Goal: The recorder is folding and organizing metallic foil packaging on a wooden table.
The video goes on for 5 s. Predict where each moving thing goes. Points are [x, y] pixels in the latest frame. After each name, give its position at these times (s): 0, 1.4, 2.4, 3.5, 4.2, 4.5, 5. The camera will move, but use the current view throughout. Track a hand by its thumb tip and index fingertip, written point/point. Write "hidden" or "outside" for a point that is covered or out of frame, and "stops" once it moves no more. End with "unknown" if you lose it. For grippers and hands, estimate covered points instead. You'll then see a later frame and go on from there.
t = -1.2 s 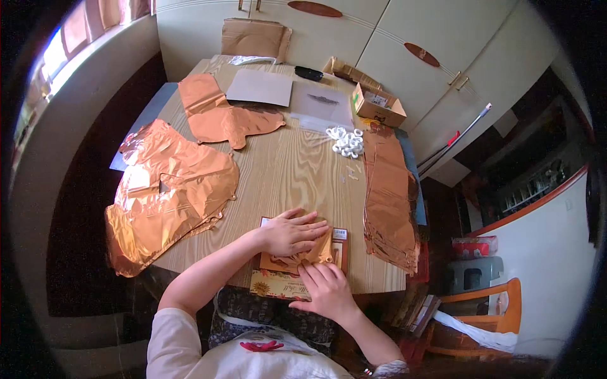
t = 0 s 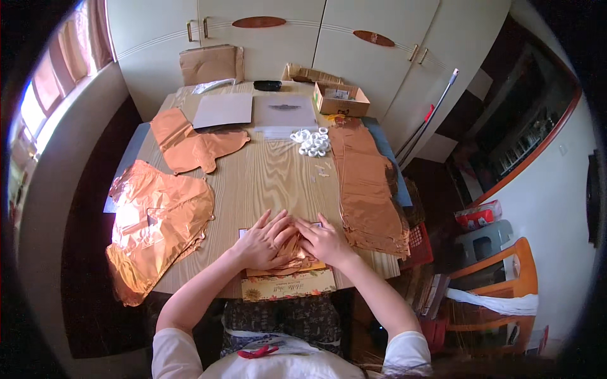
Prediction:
folded copper foil balloon: [287, 254] [279, 251] [282, 258] [284, 263] [278, 256] [283, 257] [270, 271]
yellow FALL printed card: [287, 271] [287, 271] [334, 305] [350, 224] stops
left hand: [291, 255]/[294, 223] [283, 246]/[283, 214] [290, 252]/[299, 227] [292, 257]/[293, 222] [256, 241]/[255, 215] [278, 256]/[268, 220] [281, 299]/[285, 271]
right hand: [299, 243]/[297, 222] [294, 264]/[294, 224] [358, 319]/[354, 315] [298, 242]/[299, 224] [295, 242]/[296, 227] [296, 240]/[296, 225] [292, 257]/[293, 243]

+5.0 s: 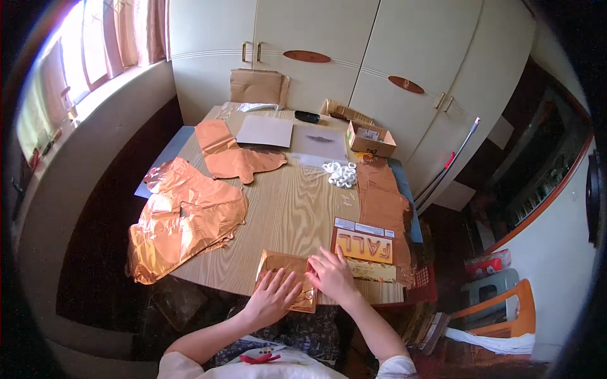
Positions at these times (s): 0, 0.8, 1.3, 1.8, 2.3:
folded copper foil balloon: [286, 280] [289, 285] [285, 282] [283, 285] [218, 271]
yellow FALL printed card: [364, 249] [364, 249] [364, 249] [364, 249] [334, 278]
left hand: [290, 307]/[300, 282] [289, 306]/[299, 286] [284, 302]/[294, 284] [280, 305]/[291, 289] [198, 272]/[216, 264]
right hand: [309, 271]/[312, 259] [278, 270]/[267, 255] [270, 271]/[258, 260] [320, 263]/[325, 240] [324, 307]/[321, 296]

